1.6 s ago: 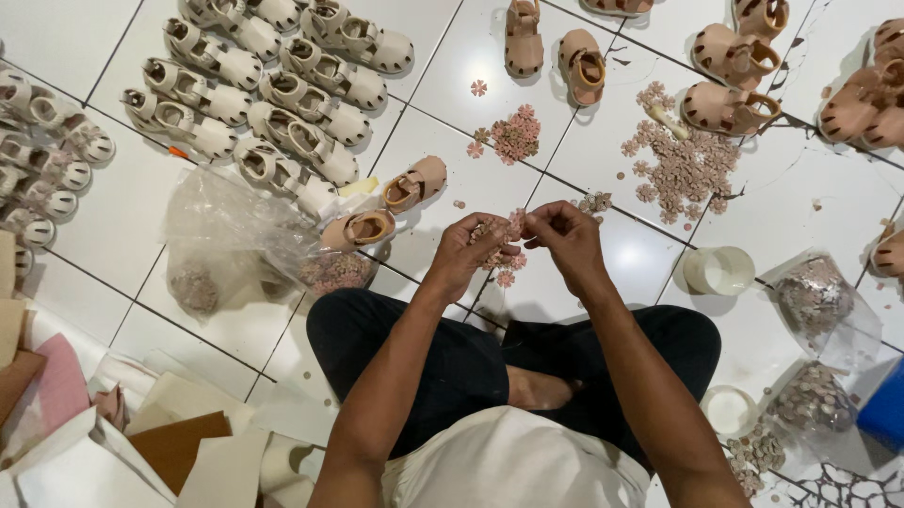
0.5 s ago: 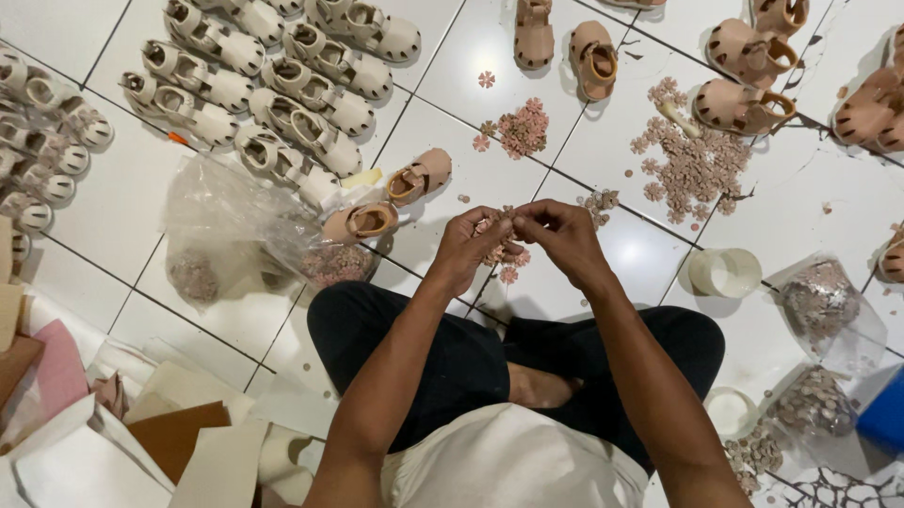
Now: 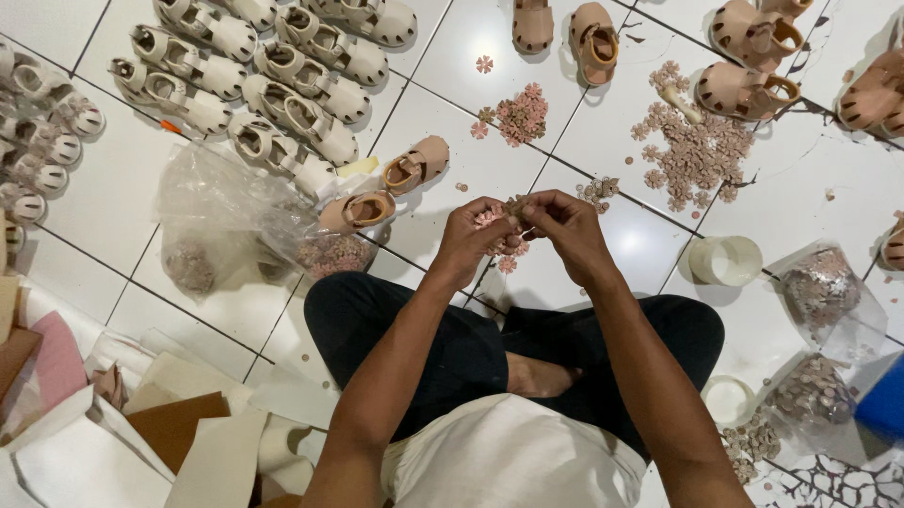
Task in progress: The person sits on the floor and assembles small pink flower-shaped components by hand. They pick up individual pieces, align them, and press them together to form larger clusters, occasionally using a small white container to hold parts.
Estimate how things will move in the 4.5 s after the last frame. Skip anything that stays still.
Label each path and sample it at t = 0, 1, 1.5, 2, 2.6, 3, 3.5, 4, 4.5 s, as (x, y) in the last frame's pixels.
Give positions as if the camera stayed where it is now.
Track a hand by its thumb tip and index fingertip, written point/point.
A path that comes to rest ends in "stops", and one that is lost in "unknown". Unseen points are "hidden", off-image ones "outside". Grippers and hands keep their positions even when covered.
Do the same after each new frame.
bunch of pink flower pieces: (492, 217) (470, 175) (474, 148) (475, 186) (487, 167) (503, 208) (490, 196) (487, 183) (483, 168)
pink flower cutout: (514, 207) (541, 93) hidden hidden hidden hidden hidden hidden hidden
pink flower cutout: hidden hidden hidden hidden hidden hidden (531, 192) (543, 135) hidden
left hand: (513, 218)/(512, 216) (490, 172)/(488, 171) (486, 140)/(493, 140) (489, 182)/(494, 180) (484, 175)/(492, 150) (506, 218)/(515, 197) (496, 190)/(503, 192) (487, 179)/(494, 181) (496, 165)/(499, 163)
right hand: (528, 211)/(524, 203) (546, 92)/(546, 71) (550, 117)/(549, 111) (532, 147)/(530, 152) (519, 146)/(514, 144) (533, 191)/(527, 194) (536, 194)/(538, 186) (552, 138)/(549, 135) (512, 155)/(510, 160)

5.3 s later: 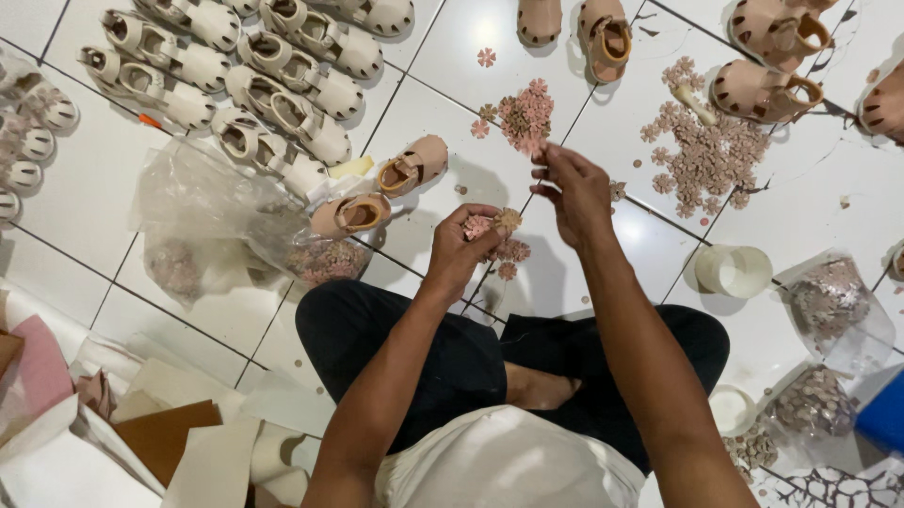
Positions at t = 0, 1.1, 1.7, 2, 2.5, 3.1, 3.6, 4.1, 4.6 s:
bunch of pink flower pieces: (480, 226) (459, 248) (452, 248) (453, 250) (487, 265) (479, 244) (459, 244) (454, 255) (464, 203)
pink flower cutout: hidden hidden hidden hidden (512, 266) (529, 175) (547, 152) (547, 152) hidden
left hand: (505, 229)/(500, 215) (463, 238)/(467, 221) (455, 239)/(461, 223) (456, 241)/(462, 225) (500, 258)/(503, 258) (482, 221)/(492, 221) (453, 212)/(472, 216) (444, 227)/(464, 230) (462, 207)/(472, 182)
right hand: (551, 147)/(543, 149) (522, 270)/(526, 261) (511, 273)/(512, 264) (494, 277)/(493, 267) (521, 257)/(509, 256) (537, 174)/(531, 184) (496, 303)/(497, 293) (528, 221)/(530, 220) (538, 120)/(545, 107)

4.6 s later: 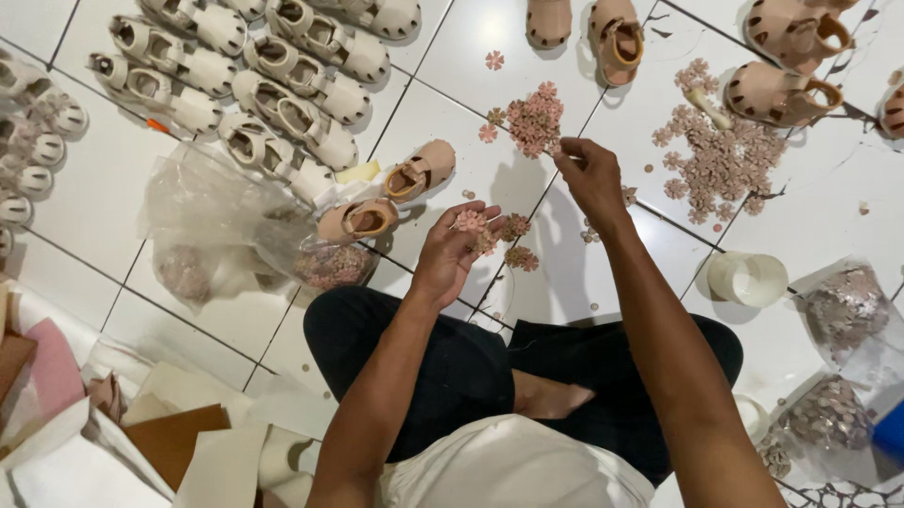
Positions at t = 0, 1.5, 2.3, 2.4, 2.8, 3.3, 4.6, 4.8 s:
bunch of pink flower pieces: (475, 227) (509, 272) (512, 294) (511, 286) (502, 253) (518, 276) (534, 375) (527, 356)
pink flower cutout: hidden hidden (537, 276) (536, 271) (543, 194) hidden hidden hidden
pink flower cutout: hidden hidden hidden hidden hidden hidden (573, 354) (568, 332)
left hand: (473, 232)/(483, 206) (519, 286)/(519, 243) (522, 284)/(524, 288) (521, 277)/(523, 282) (498, 235)/(513, 238) (516, 281)/(517, 256) (535, 384)/(536, 352) (527, 364)/(529, 336)
right hand: (549, 145)/(555, 131) (524, 265)/(525, 253) (562, 267)/(553, 261) (555, 265)/(550, 251) (556, 189)/(556, 171) (541, 287)/(543, 269) (587, 363)/(581, 336) (583, 339)/(578, 326)

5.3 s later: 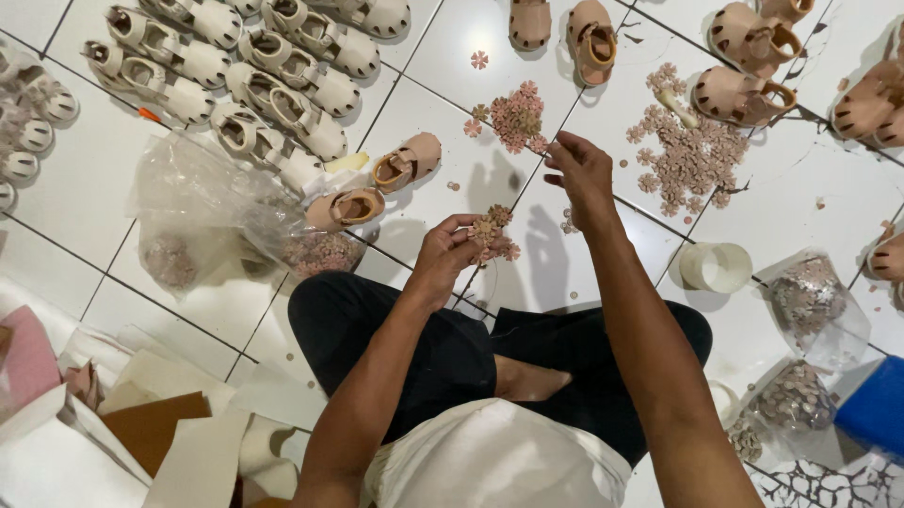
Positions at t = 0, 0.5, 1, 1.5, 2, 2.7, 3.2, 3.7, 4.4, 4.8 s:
bunch of pink flower pieces: (483, 233) (504, 236) (504, 221) (499, 183) (487, 196) (497, 199) (496, 196) hidden hidden hidden
pink flower cutout: hidden hidden hidden (514, 173) (539, 105) hidden hidden hidden hidden hidden
small stack of pink flower pieces: (499, 216) (499, 216) (499, 216) (499, 216) (499, 216) hidden hidden (498, 216) (500, 241) (493, 238)
left hand: (483, 241)/(487, 223) (504, 243)/(506, 223) (501, 231)/(504, 220) (497, 184)/(501, 191) (486, 183)/(487, 186) (493, 181)/(503, 187) (487, 197)/(480, 165) (473, 195)/(471, 187) (502, 220)/(505, 210) (499, 229)/(504, 220)
right hand: (551, 146)/(552, 138) (525, 223)/(521, 219) (522, 210)/(525, 206) (526, 167)/(529, 163) (553, 97)/(558, 96) (522, 163)/(521, 157) (492, 203)/(493, 213) (503, 190)/(510, 170) (511, 230)/(514, 212) (545, 230)/(542, 214)

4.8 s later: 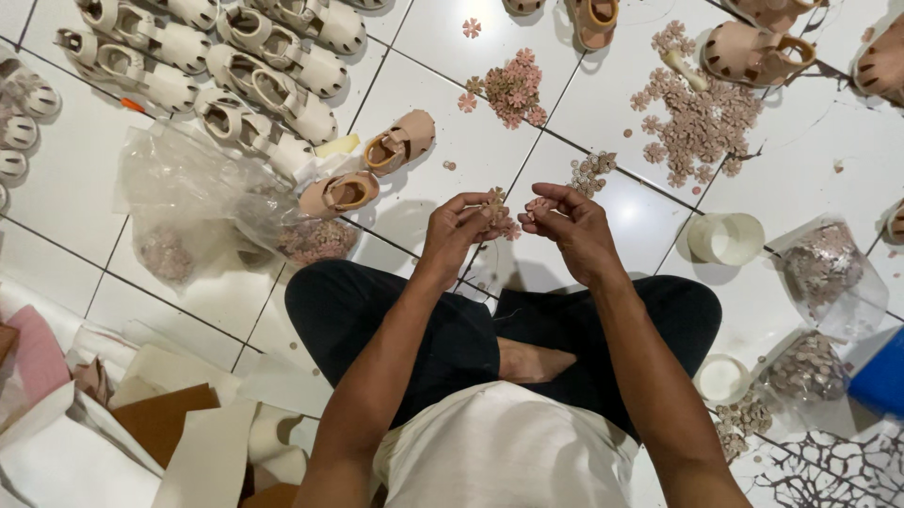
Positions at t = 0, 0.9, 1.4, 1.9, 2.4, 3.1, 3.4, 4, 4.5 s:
small stack of pink flower pieces: (493, 216) (462, 189) (459, 176) (472, 198) (479, 187) hidden hidden hidden hidden
small stack of pink flower pieces: (499, 207) (499, 207) (499, 207) (499, 207) (499, 207) (493, 210) (491, 210) (501, 217) (481, 195)
left hand: (490, 208)/(496, 199) (454, 186)/(462, 180) (454, 173)/(459, 166) (460, 190)/(468, 179) (468, 182)/(471, 175) (461, 192)/(462, 188) (481, 206)/(476, 198) (486, 211)/(494, 210) (468, 193)/(476, 187)
right hand: (540, 207)/(536, 190) (535, 92)/(541, 82) (482, 154)/(489, 150) (492, 160)/(491, 163) (497, 152)/(497, 145) (486, 206)/(496, 197) (483, 208)/(492, 206) (526, 217)/(522, 206) (546, 108)/(549, 94)

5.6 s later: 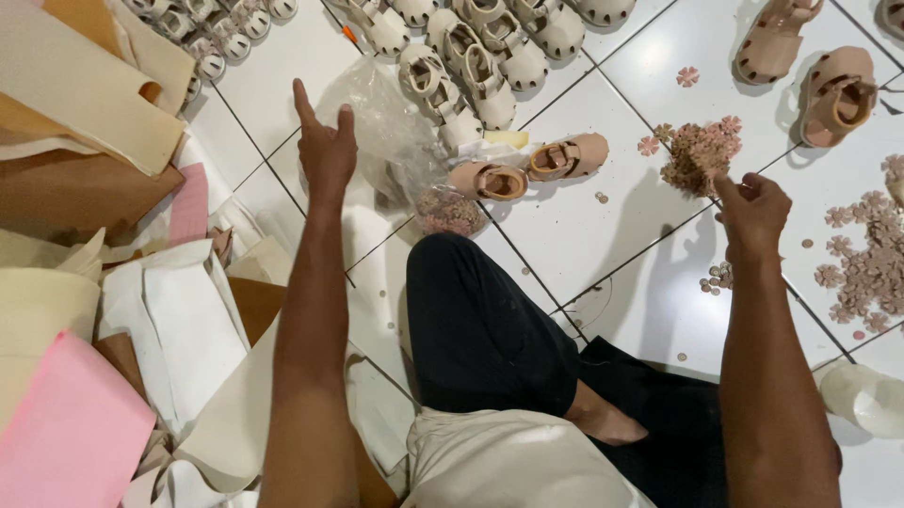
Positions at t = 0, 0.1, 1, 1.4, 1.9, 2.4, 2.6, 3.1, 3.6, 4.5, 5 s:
clear plastic bag of pink flower pieces: (428, 186) (425, 183) (571, 302) (639, 362) (661, 357) (593, 307) (550, 283) (550, 272) stops
handful of pink flower pieces: hidden hidden hidden hidden hidden (681, 387) (711, 419) (723, 390) (731, 381) (723, 369) (697, 329)
left hand: (342, 108)/(304, 81) (350, 117)/(330, 99) (626, 465)/(655, 450) outside (704, 396)/(676, 353) (577, 299)/(575, 290) (529, 280)/(534, 250) (742, 394)/(748, 379) (745, 382)/(741, 376) (725, 380)/(723, 364) (688, 306)/(695, 315)
right hand: (715, 165)/(741, 168) (701, 185)/(727, 179) (591, 414)/(576, 372) (673, 440)/(657, 408) (708, 414)/(718, 399) (683, 391)/(681, 371) (724, 428)/(725, 409) (762, 405)/(761, 393) (764, 392)/(771, 370) (763, 382)/(764, 364) (892, 270)/(893, 253)

